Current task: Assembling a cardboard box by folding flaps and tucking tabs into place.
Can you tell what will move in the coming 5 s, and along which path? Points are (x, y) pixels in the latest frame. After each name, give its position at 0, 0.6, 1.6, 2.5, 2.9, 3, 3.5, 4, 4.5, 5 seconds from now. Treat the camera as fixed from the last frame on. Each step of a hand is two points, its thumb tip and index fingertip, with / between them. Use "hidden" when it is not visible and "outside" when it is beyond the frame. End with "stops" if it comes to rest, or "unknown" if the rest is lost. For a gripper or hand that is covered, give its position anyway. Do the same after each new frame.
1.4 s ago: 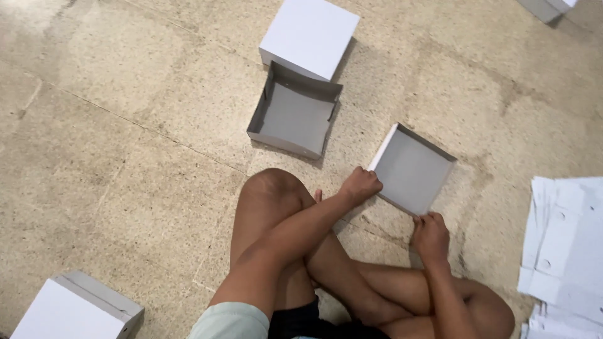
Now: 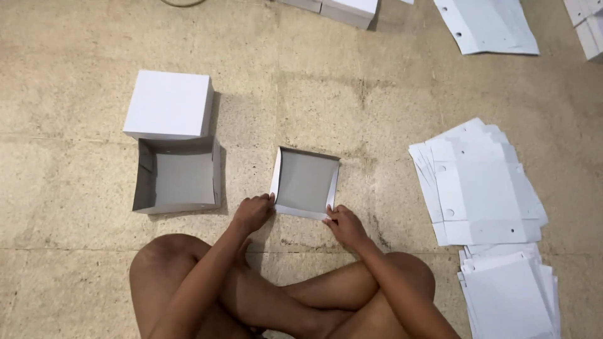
shallow white cardboard box lid: (306, 184) (304, 189) (335, 227) (350, 209) (331, 155) (323, 146) (279, 155) (284, 175) (290, 188) (296, 208)
deep white cardboard box base with grey interior: (177, 175) (177, 175) (254, 197) (282, 194) (286, 195) (287, 195) (289, 193) (287, 200) (288, 217) (288, 234)
left hand: (271, 213)/(273, 200) (270, 218)/(270, 204) (274, 234)/(282, 233) (258, 224)/(239, 197) (266, 223)/(242, 196) (265, 222)/(242, 196) (268, 220)/(246, 194) (267, 222)/(246, 196) (268, 224)/(250, 200) (260, 240)/(247, 195)
right hand: (327, 223)/(327, 214) (325, 227)/(335, 212) (355, 245)/(369, 244) (370, 221)/(371, 222) (353, 165)/(356, 147) (344, 154)/(344, 135) (301, 164)/(296, 147) (307, 192)/(306, 176) (301, 223)/(302, 203) (286, 256)/(306, 229)

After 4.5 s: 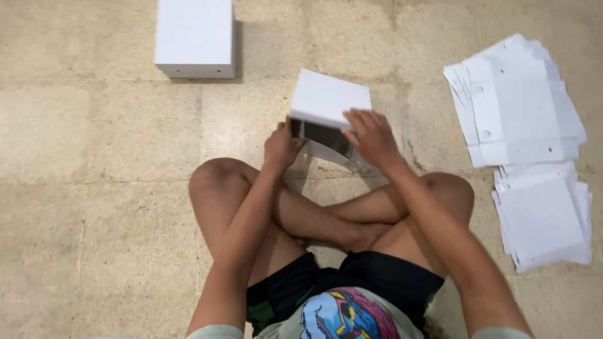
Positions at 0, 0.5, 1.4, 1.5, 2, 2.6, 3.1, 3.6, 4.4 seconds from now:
shallow white cardboard box lid: (330, 101) (336, 121) (306, 87) (303, 84) (278, 83) (291, 79) (288, 78) (301, 94) (325, 140)
deep white cardboard box base with grey interior: (323, 139) (327, 152) (329, 107) (328, 103) (329, 93) (313, 90) (307, 88) (319, 100) (347, 138)
left hand: (307, 143)/(286, 122) (301, 157)/(287, 112) (315, 119)/(313, 87) (312, 115)/(310, 86) (281, 104)/(277, 81) (293, 108)/(289, 84) (293, 108)/(289, 84) (292, 107)/(290, 94) (327, 139)/(323, 108)
right hand: (342, 136)/(343, 116) (329, 169)/(347, 141) (328, 136)/(351, 105) (329, 132)/(346, 107) (336, 121)/(344, 104) (314, 111)/(321, 96) (304, 106)/(313, 86) (311, 110)/(326, 93) (350, 153)/(373, 127)

